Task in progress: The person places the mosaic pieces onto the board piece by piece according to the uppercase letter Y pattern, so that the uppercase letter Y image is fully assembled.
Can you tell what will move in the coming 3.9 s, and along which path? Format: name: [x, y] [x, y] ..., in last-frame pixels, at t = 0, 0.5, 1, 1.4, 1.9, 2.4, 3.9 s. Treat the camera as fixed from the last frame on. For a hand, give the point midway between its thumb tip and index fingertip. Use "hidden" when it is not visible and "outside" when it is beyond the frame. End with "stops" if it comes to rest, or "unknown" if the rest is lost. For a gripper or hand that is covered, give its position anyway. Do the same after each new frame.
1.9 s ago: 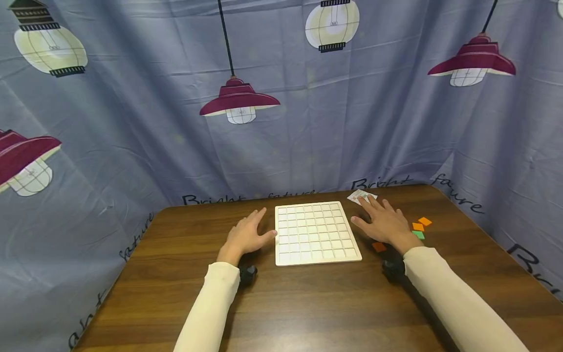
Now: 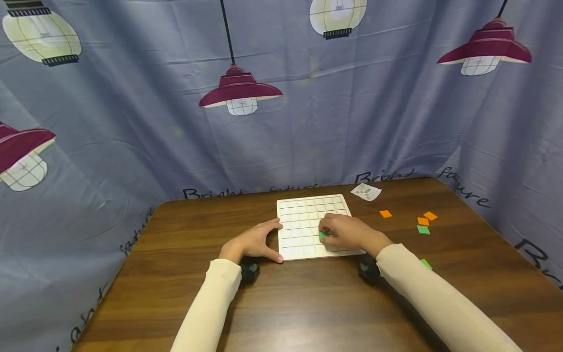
lime green square tile: [427, 264] [427, 264] [427, 264] [427, 264] [422, 266] [382, 241] [316, 230]
right hand: [328, 239] [323, 242] [322, 239] [377, 237] [426, 269] [390, 246] [324, 226]

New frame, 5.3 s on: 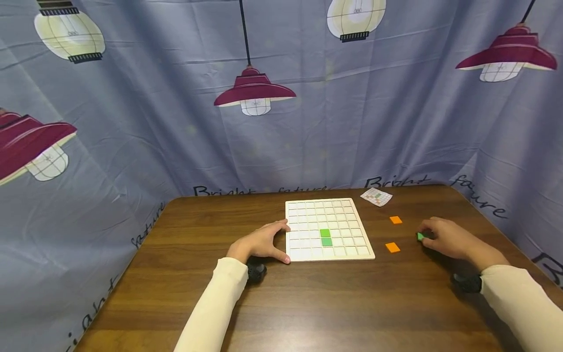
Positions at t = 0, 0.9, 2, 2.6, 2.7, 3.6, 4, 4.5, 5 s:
mint green square tile: [421, 237] hidden [324, 226] stops
orange square tile: [396, 220] [396, 220] [396, 220] hidden hidden [377, 215] [328, 203] [301, 207] [299, 213]

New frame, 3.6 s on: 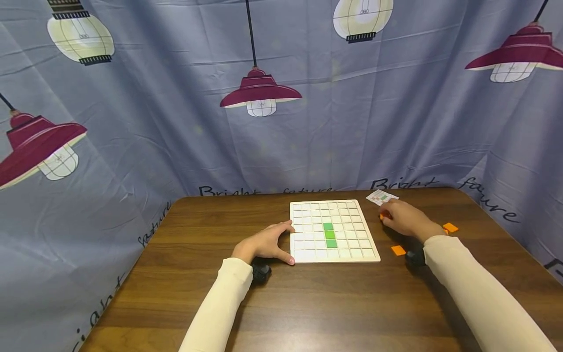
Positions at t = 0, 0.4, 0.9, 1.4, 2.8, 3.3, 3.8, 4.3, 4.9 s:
orange square tile: [383, 217] [333, 204] [306, 208] stops
orange square tile: [398, 250] [398, 250] [398, 250] [398, 250] [398, 250] [401, 252] [404, 254] [408, 257] [365, 229]
right hand: [386, 218] [336, 209] [309, 213] [308, 215] [310, 215] [324, 212] [384, 244] [409, 257] [370, 233]

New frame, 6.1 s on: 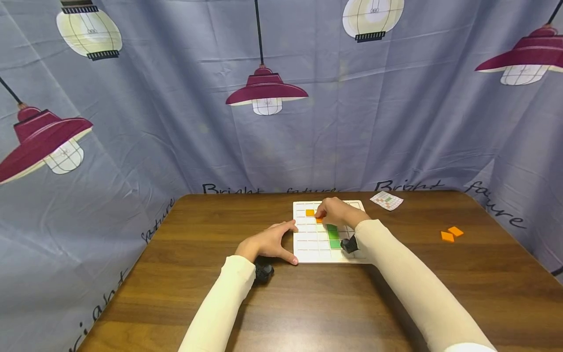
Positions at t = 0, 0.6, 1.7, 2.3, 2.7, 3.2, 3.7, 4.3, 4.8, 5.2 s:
orange square tile: [448, 237] [448, 237] hidden [439, 234] [379, 219] [341, 218] stops

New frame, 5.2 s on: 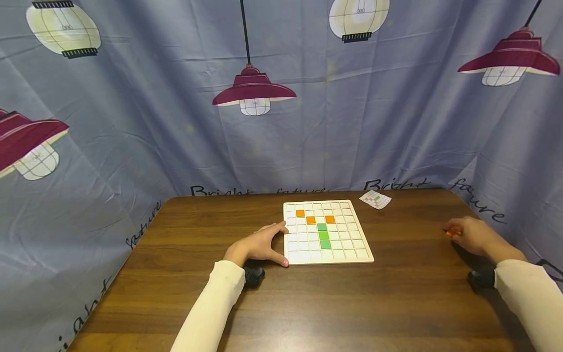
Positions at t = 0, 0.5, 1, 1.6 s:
orange square tile: [449, 233] [388, 214] [340, 209] [337, 213]
right hand: [453, 233] [396, 216] [344, 211] [341, 213]

